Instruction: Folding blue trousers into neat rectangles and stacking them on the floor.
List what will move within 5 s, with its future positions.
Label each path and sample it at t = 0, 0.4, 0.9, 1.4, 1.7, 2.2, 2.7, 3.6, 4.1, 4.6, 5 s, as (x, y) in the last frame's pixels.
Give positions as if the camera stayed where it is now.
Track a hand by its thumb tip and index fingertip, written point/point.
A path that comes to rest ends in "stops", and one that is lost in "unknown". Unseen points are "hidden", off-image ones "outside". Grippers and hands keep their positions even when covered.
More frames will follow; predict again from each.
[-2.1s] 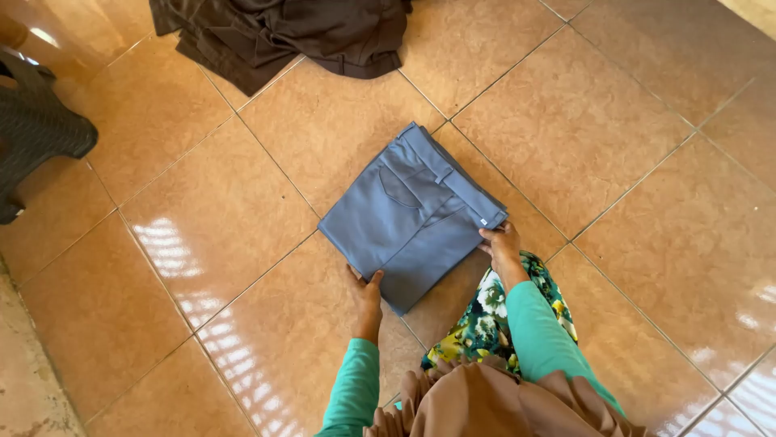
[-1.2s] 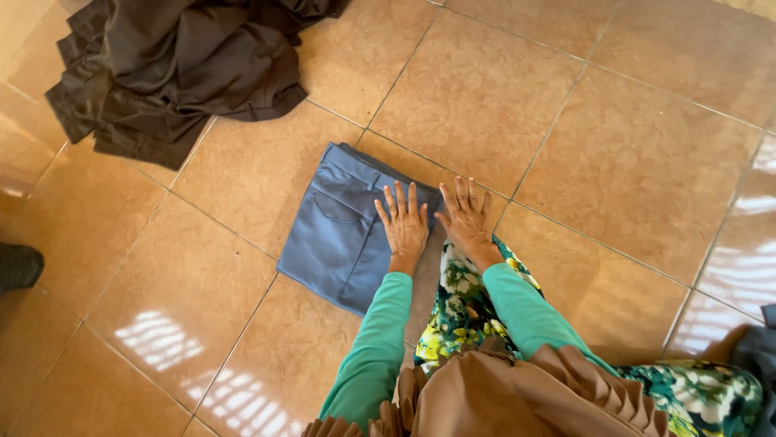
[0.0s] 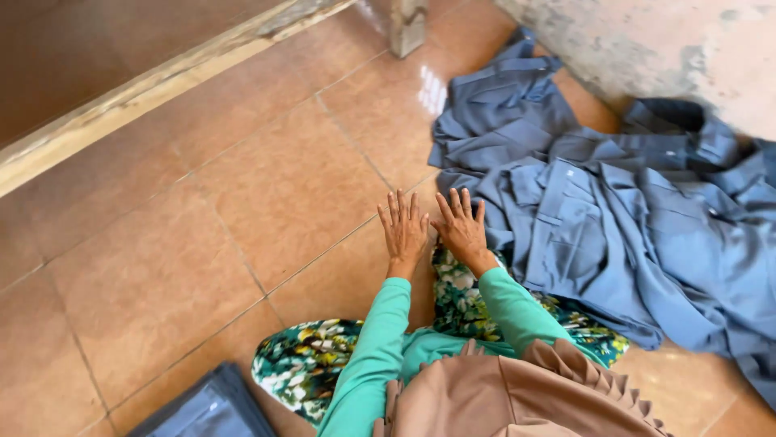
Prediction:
blue trousers: (709, 249) (709, 249) (709, 249) (694, 248) (642, 240) (634, 246) (650, 225) (632, 245) (628, 218) (610, 213) (617, 172)
left hand: (428, 215)/(415, 193) (555, 216)/(556, 190) (639, 220)/(647, 197) (604, 186)/(593, 154) (492, 183)/(473, 161) (561, 168)/(552, 141) (525, 133)/(536, 116) (505, 150)/(512, 132) (498, 119)/(511, 102) (479, 118)/(487, 105) (496, 100)/(497, 104)
right hand: (431, 223)/(438, 194) (554, 220)/(577, 196) (658, 238)/(702, 218) (608, 226)/(608, 213) (553, 211)/(545, 210) (619, 138)/(624, 129) (625, 121)/(612, 119) (589, 224)/(592, 213) (671, 206)/(667, 199) (638, 180)/(640, 185) (674, 167)/(672, 180)

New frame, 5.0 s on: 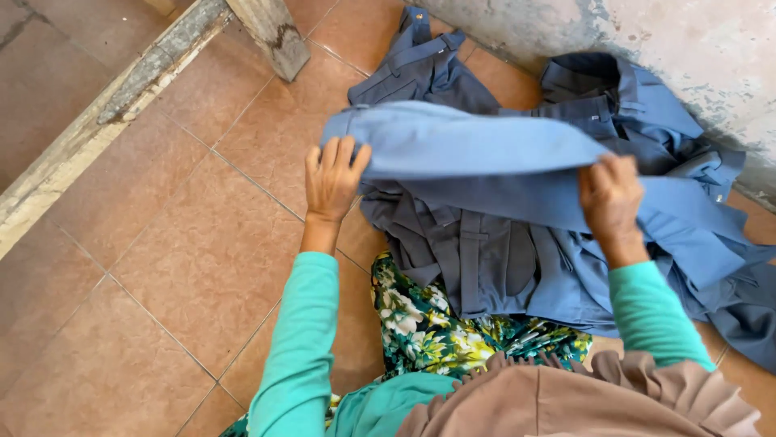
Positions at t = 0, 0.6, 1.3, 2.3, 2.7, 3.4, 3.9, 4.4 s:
blue trousers: (540, 164) (486, 212) (333, 250) (258, 330) (233, 365) (225, 363) (205, 364) (158, 352)
left hand: (358, 152)/(362, 155) (323, 270)/(325, 275) (203, 386)/(210, 386) (192, 386)/(224, 384) outside/(189, 434) outside (215, 361)/(260, 344) (141, 357)/(168, 331)
right hand: (587, 163)/(588, 177) (465, 230)/(464, 229) (326, 284)/(328, 284) (271, 352)/(272, 352) (298, 313)/(291, 310) (307, 358)/(292, 360) (282, 346)/(274, 347) (283, 280)/(271, 278)

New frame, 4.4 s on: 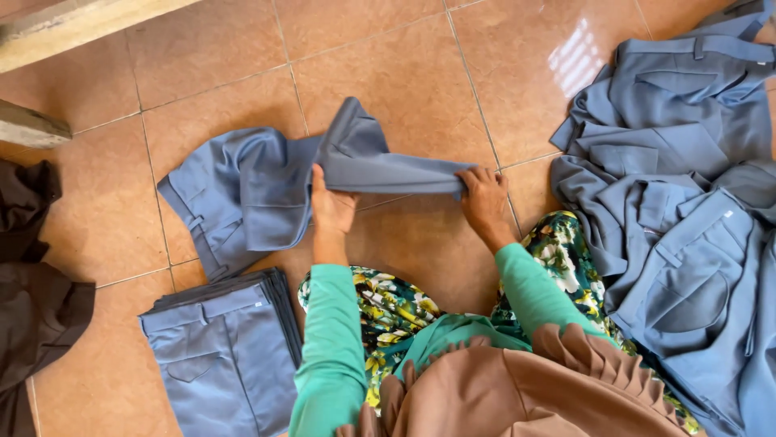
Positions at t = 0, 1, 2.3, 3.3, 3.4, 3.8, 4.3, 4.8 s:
blue trousers: (327, 170) (337, 202) (329, 198) (374, 199) (373, 197) (362, 198) (361, 198) (435, 193)
left hand: (314, 164)/(335, 157) (325, 236)/(326, 252) (325, 230)/(329, 246) (499, 236)/(498, 232) (424, 212)/(437, 210) (380, 221)/(370, 211) (372, 239)/(369, 218) (467, 219)/(470, 216)
right hand: (465, 184)/(457, 176) (476, 212)/(489, 206) (470, 226)/(480, 216) (496, 164)/(503, 126) (440, 184)/(443, 149) (493, 197)/(497, 183) (498, 210)/(505, 196) (496, 185)/(506, 157)

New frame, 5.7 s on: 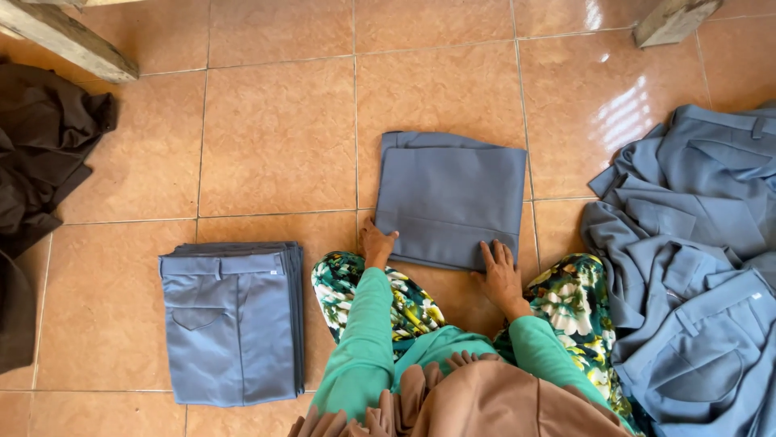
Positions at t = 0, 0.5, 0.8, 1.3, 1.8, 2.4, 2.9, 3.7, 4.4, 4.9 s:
blue trousers: (451, 203) (433, 211) (383, 220) (458, 198) (455, 214) (423, 218) (216, 319) (228, 332) (225, 339) (225, 339)
left hand: (396, 231)/(368, 219) (401, 237)/(401, 237) (394, 218)/(381, 210) (459, 258)/(440, 277) (445, 257)/(427, 259) (376, 263)/(377, 249) (234, 402)/(211, 398) (191, 432)/outside (257, 305)/(235, 292) (295, 263)/(273, 247)
right hand: (474, 275)/(484, 244) (480, 271)/(478, 238) (442, 271)/(440, 254) (474, 251)/(467, 251) (498, 222)/(500, 227) (470, 172)/(478, 160) (252, 258)/(266, 232) (283, 258)/(283, 234) (267, 304)/(246, 283) (304, 263)/(291, 237)

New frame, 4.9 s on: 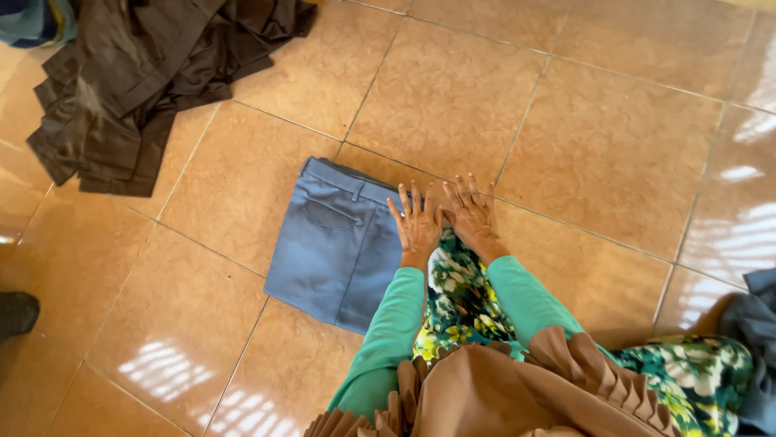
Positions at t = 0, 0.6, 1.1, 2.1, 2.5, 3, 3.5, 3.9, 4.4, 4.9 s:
left hand: (441, 205)/(431, 182) (560, 223)/(557, 198) (724, 322)/(743, 298) outside outside outside outside outside outside outside
right hand: (441, 210)/(444, 181) (558, 226)/(581, 200) (724, 324)/(771, 317) outside outside outside outside outside outside outside

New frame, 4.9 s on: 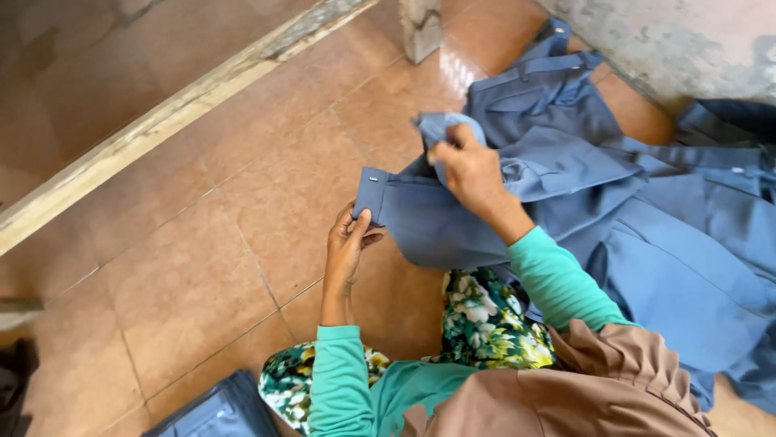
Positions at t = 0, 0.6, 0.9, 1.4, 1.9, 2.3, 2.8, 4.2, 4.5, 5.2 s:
blue trousers: (533, 200) (466, 218) (445, 216) (389, 235) (390, 239) (383, 246) (309, 276) (267, 282) (237, 265) (290, 284)
left hand: (367, 209)/(373, 212) (331, 283)/(307, 295) (285, 277)/(265, 284) (276, 316)/(266, 346) (313, 310)/(312, 327) (303, 291)/(318, 297) (232, 337)/(251, 354) (197, 316)/(214, 306) (165, 310)/(180, 297) (318, 312)/(309, 300)
right hand: (444, 151)/(437, 159) (345, 312)/(343, 307) (385, 284)/(383, 282) (368, 297)/(358, 299) (357, 308)/(361, 309) (354, 300)/(353, 300) (352, 296)/(346, 299) (379, 238)/(373, 234) (374, 194)/(356, 190) (406, 249)/(418, 231)

